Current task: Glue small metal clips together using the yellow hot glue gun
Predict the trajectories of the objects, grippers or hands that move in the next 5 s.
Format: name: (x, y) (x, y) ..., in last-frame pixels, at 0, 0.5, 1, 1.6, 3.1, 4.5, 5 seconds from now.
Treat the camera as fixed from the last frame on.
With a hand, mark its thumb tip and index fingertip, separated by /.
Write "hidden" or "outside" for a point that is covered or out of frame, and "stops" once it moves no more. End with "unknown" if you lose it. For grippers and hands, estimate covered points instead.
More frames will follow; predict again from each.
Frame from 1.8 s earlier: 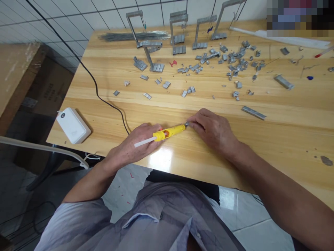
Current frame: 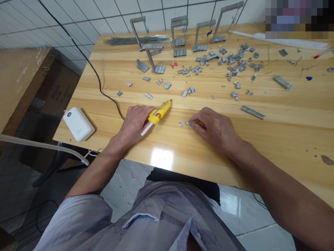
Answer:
yellow hot glue gun: (158, 114) (159, 116) (146, 98) (112, 69) (108, 70) stops
small grey metal clip: (188, 123) (189, 124) (188, 123) (189, 123) (203, 111) (196, 113) (200, 111)
left hand: (154, 120)/(157, 112) (150, 122)/(157, 111) (140, 105)/(143, 92) (115, 68)/(113, 69) (193, 115)/(195, 105) (198, 115)/(192, 118) (195, 113)/(189, 116)
right hand: (195, 122)/(191, 123) (196, 123)/(191, 122) (195, 123)/(191, 122) (195, 123)/(192, 119) (206, 107)/(206, 118) (199, 116)/(197, 113) (202, 113)/(198, 110)

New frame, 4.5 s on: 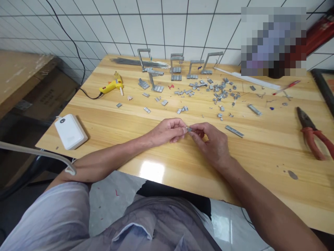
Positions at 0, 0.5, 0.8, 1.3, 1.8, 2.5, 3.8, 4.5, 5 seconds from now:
left hand: (190, 131)/(185, 133) (188, 129)/(183, 131) (184, 125)/(181, 127) (177, 123)/(177, 121) (177, 126)/(177, 129) (176, 127)/(178, 127) (182, 133)/(181, 131) (186, 128)/(184, 127) (186, 129)/(185, 128)

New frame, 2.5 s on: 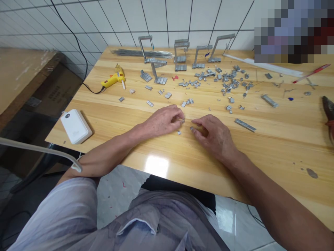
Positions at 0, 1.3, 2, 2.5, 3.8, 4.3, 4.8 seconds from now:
left hand: (180, 121)/(182, 121) (187, 127)/(186, 125) (191, 122)/(190, 121) (192, 123)/(190, 122) (181, 123)/(184, 119) (179, 118)/(183, 119) (181, 120)/(185, 120)

